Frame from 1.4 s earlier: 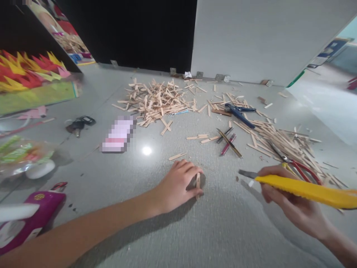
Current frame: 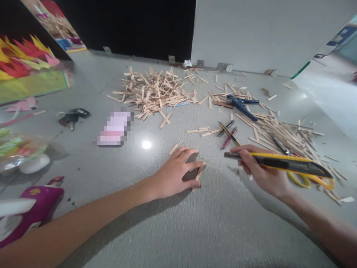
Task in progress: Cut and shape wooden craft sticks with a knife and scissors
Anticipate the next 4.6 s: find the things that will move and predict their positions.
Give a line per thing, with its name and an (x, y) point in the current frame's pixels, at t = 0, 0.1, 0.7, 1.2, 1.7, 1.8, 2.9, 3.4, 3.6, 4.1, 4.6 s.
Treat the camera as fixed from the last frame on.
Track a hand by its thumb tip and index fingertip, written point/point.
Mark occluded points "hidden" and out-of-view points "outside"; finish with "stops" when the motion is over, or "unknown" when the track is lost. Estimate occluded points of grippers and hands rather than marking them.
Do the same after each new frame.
yellow utility knife: (282, 163) (284, 156) (286, 163) (272, 168) (248, 182) (247, 179) (247, 185) (247, 183) (246, 185) (248, 185) (245, 182)
left hand: (201, 185)/(206, 167) (201, 186)/(206, 166) (203, 188)/(206, 164) (204, 195)/(206, 164) (203, 192)/(208, 167) (202, 192)/(209, 168) (206, 194)/(212, 171) stops
right hand: (238, 149)/(229, 155) (242, 144)/(239, 146) (235, 153)/(233, 160) (217, 167)/(224, 174) (206, 173)/(209, 178) (206, 173)/(208, 178) (206, 175)/(207, 181) (205, 175)/(207, 180) (205, 176)/(207, 181) (207, 175)/(212, 182) (204, 174)/(209, 181)

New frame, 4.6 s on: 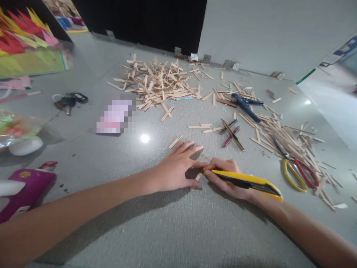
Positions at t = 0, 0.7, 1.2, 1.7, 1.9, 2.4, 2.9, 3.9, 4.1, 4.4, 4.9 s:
yellow utility knife: (246, 181) (247, 188) (247, 181) (246, 188) (247, 189) (253, 189) (261, 149) (264, 146) stops
wooden craft stick with a slot: (199, 176) (198, 176) (198, 176) (198, 176) (199, 176) (198, 172) (197, 174) (201, 155) (201, 155) (197, 152) (191, 152)
black and gold pen-like craft knife: (233, 136) (233, 136) (233, 136) (233, 136) (233, 136) (233, 136) (233, 136) (234, 129) (237, 130) (240, 129) (239, 132)
left hand: (202, 190)/(211, 168) (202, 188)/(208, 169) (202, 188)/(210, 169) (201, 188)/(209, 169) (201, 188)/(210, 169) (198, 184)/(199, 168) (183, 175)/(187, 181) (203, 166)/(210, 153) (201, 165)/(208, 147) (199, 156)/(203, 153) (202, 157)/(194, 158)
right hand: (204, 171)/(207, 178) (206, 175)/(209, 182) (204, 172)/(209, 178) (205, 174)/(207, 181) (206, 172)/(211, 181) (215, 163)/(210, 163) (272, 140)/(261, 139) (234, 140)/(235, 142) (237, 140)/(236, 135) (240, 140)/(237, 131) (240, 140)/(236, 137)

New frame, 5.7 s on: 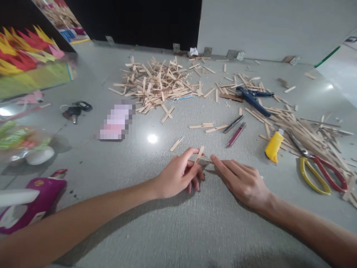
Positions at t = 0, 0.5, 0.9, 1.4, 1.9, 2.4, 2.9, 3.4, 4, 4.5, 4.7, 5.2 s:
wooden craft stick with a slot: (198, 158) (200, 163) (199, 170) (200, 176) (200, 176) (205, 193) (205, 193) (205, 193) (202, 174) stops
black and gold pen-like craft knife: (210, 161) (218, 157) (253, 165) (243, 179) (237, 179) (221, 169) (210, 176) (240, 151) (247, 157) (234, 180) (242, 170) (237, 167)
left hand: (206, 165)/(205, 160) (205, 168)/(204, 158) (205, 180)/(205, 157) (202, 190)/(209, 166) (203, 190)/(210, 167) (224, 180)/(228, 164) (219, 166)/(216, 157) (199, 158)/(204, 151) (200, 191)/(207, 163) (196, 182)/(208, 161) (201, 186)/(207, 160) (206, 186)/(207, 162)
right hand: (223, 169)/(210, 155) (230, 165)/(213, 159) (234, 153)/(231, 147) (207, 176)/(217, 181) (204, 171)/(213, 181) (196, 190)/(217, 193) (193, 188)/(190, 183) (206, 154)/(212, 164) (209, 154)/(209, 163) (207, 173)/(203, 177) (203, 166)/(209, 172) (202, 160)/(213, 172)

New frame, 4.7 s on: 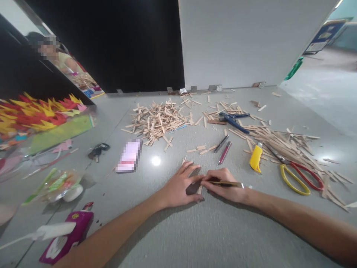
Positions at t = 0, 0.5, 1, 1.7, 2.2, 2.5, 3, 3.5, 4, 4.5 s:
left hand: (203, 203)/(205, 178) (207, 202)/(206, 180) (207, 201)/(207, 181) (207, 198)/(208, 184) (208, 199)/(208, 181) (206, 197)/(207, 182) (206, 198)/(208, 182) (206, 199)/(210, 178) (208, 193)/(209, 181) (207, 193)/(207, 185)

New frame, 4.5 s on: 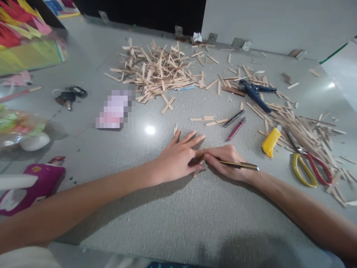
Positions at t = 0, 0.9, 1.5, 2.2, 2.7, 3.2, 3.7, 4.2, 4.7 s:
wooden craft stick with a slot: (200, 164) (201, 163) (200, 164) (201, 164) (201, 164) (200, 164) (200, 164) (202, 152) (195, 162)
black and gold pen-like craft knife: (234, 164) (235, 159) (233, 167) (235, 165) (235, 159) (233, 166) (233, 161) (242, 161) (246, 147)
left hand: (205, 168)/(205, 159) (206, 170)/(208, 159) (205, 169)/(203, 159) (206, 169)/(205, 157) (207, 170)/(207, 157) (206, 170)/(201, 161) (206, 170)/(202, 161) (199, 160)/(196, 159) (187, 158)/(188, 167)
right hand: (204, 155)/(200, 162) (204, 153)/(210, 166) (203, 161)/(203, 169) (205, 157)/(198, 163) (205, 153)/(212, 166) (203, 159)/(201, 167) (204, 155)/(204, 165) (211, 150)/(213, 164) (237, 135)/(240, 144)

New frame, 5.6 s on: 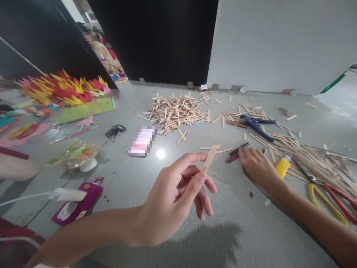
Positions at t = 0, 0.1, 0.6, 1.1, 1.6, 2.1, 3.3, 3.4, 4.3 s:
wooden craft stick with a slot: (206, 165) (206, 165) (205, 166) (195, 156) (200, 160) (201, 161) (201, 162) (201, 162) (207, 166)
magenta pen-like craft tool: (233, 157) (233, 157) (226, 159) (216, 164) (212, 162) (212, 161) (212, 163) (213, 164) (212, 172)
left hand: (207, 171)/(211, 163) (206, 172)/(212, 163) (203, 173)/(210, 166) (201, 160)/(198, 155) (203, 167)/(204, 160) (204, 167)/(205, 161) (202, 171)/(207, 165) (203, 171)/(206, 165) (209, 178)/(211, 168)
right hand: (246, 156)/(238, 152) (246, 156)/(239, 155) (238, 156)/(232, 157) (227, 174)/(219, 171) (228, 174)/(220, 169) (228, 174)/(222, 171) (233, 174)/(221, 170) (236, 174)/(224, 173) (232, 176)/(229, 185)

